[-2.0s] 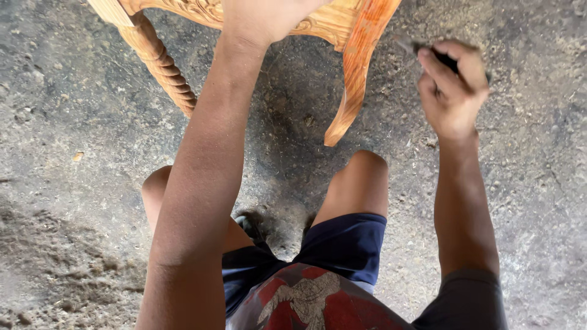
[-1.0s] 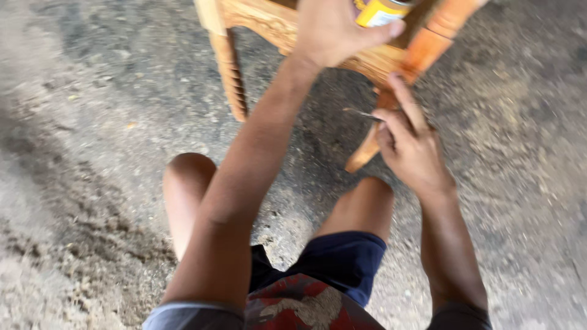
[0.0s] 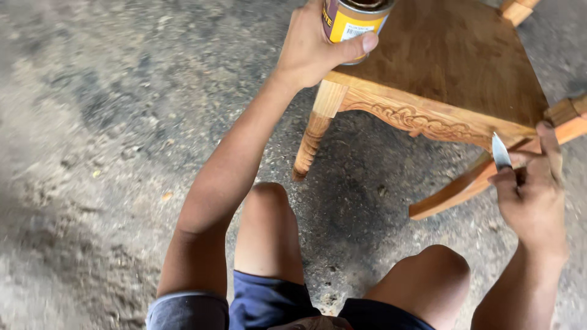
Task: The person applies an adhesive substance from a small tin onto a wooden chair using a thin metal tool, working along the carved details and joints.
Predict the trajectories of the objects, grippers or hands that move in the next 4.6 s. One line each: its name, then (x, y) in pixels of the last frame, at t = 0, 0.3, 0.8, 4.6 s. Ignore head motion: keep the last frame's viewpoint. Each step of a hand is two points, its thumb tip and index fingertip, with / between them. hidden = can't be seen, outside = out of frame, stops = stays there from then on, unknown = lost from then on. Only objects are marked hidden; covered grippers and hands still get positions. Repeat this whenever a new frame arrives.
small yellow-labelled tin: (355, 26) (396, 42) (400, 73) hidden
thin metal knife with dark handle: (503, 160) (521, 160) (483, 98) (383, 123)
left hand: (374, 39)/(351, 8) (404, 71)/(387, 23) (401, 106)/(387, 54) unknown
right hand: (513, 170)/(516, 165) (529, 170)/(528, 161) (495, 113)/(501, 98) (375, 140)/(382, 125)

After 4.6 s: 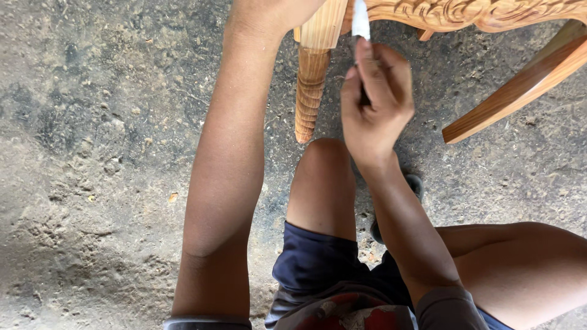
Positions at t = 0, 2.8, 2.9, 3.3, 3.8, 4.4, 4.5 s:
thin metal knife with dark handle: (361, 35) (352, 70) (354, 69) outside (424, 28) outside outside
right hand: (357, 63)/(360, 37) (361, 99)/(352, 74) (370, 95)/(363, 72) (399, 16)/(389, 1) (459, 42)/(444, 30) outside outside

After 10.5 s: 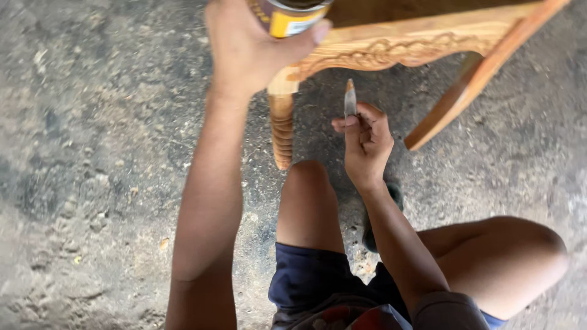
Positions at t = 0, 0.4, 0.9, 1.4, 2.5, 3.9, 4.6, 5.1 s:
small yellow-labelled tin: (293, 16) outside outside outside outside outside outside outside
thin metal knife with dark handle: (350, 106) (434, 123) (468, 141) (457, 93) (500, 63) (496, 67) (488, 66) (479, 71)
left hand: (323, 25)/outside (336, 20)/outside (282, 14)/outside outside (306, 23)/outside (353, 20)/outside (373, 27)/outside (368, 27)/outside
right hand: (351, 116)/(354, 105) (426, 137)/(440, 124) (460, 153)/(472, 141) (445, 111)/(461, 96) (476, 86)/(504, 70) (469, 88)/(500, 73) (458, 88)/(488, 73) (451, 91)/(481, 75)

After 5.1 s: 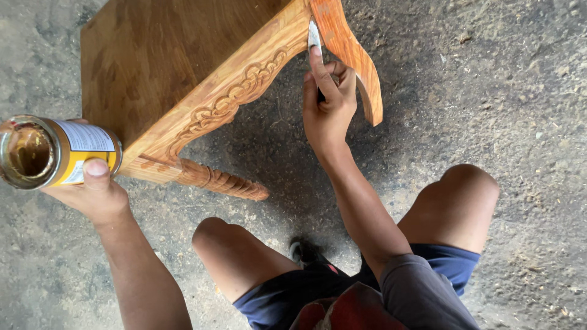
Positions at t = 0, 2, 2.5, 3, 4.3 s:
small yellow-labelled tin: (60, 151) (90, 144) hidden hidden (304, 220)
thin metal knife with dark handle: (315, 42) (338, 120) (342, 149) (404, 103) outside
carved wooden chair: (191, 66) (191, 66) (191, 66) (191, 66) (272, 86)
left hand: (99, 165)/(59, 129) (127, 155)/(75, 139) unknown
right hand: (311, 74)/(312, 49) (347, 138)/(344, 120) (354, 161)/(345, 151) (387, 107)/(388, 98) outside

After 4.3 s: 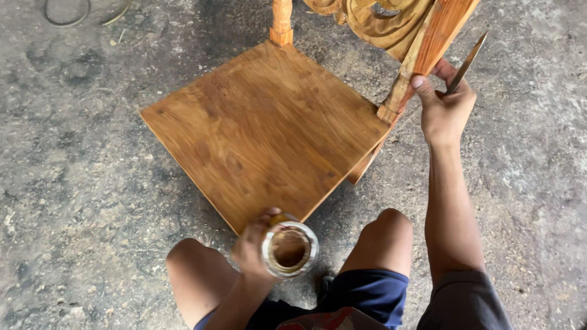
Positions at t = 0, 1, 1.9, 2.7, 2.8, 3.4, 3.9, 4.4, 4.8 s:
small yellow-labelled tin: (288, 246) (367, 227) (293, 169) (369, 191) (361, 195) (197, 180) (214, 165) (257, 118) (357, 93)
thin metal knife with dark handle: (466, 66) hidden (453, 55) (449, 58) (455, 66) (454, 244) (452, 233) (530, 159) (521, 139)
carved wooden chair: (271, 133) (261, 138) (281, 113) (321, 118) (324, 124) (344, 129) (358, 125) (377, 108) (394, 94)
left hand: (300, 236)/(261, 217) (362, 229)/(339, 205) (313, 178)/(271, 149) (378, 198)/(345, 167) (376, 205)/(342, 173) (221, 185)/(186, 163) (228, 171)/(209, 144) (298, 141)/(257, 98) (368, 128)/(345, 66)
right hand: (411, 77)/(425, 61) (345, 119)/(348, 113) (404, 88)/(407, 85) (427, 54)/(428, 55) (440, 44)/(441, 45) (415, 235)/(430, 213) (424, 226)/(448, 207) (479, 161)/(499, 136) (471, 145)/(492, 122)

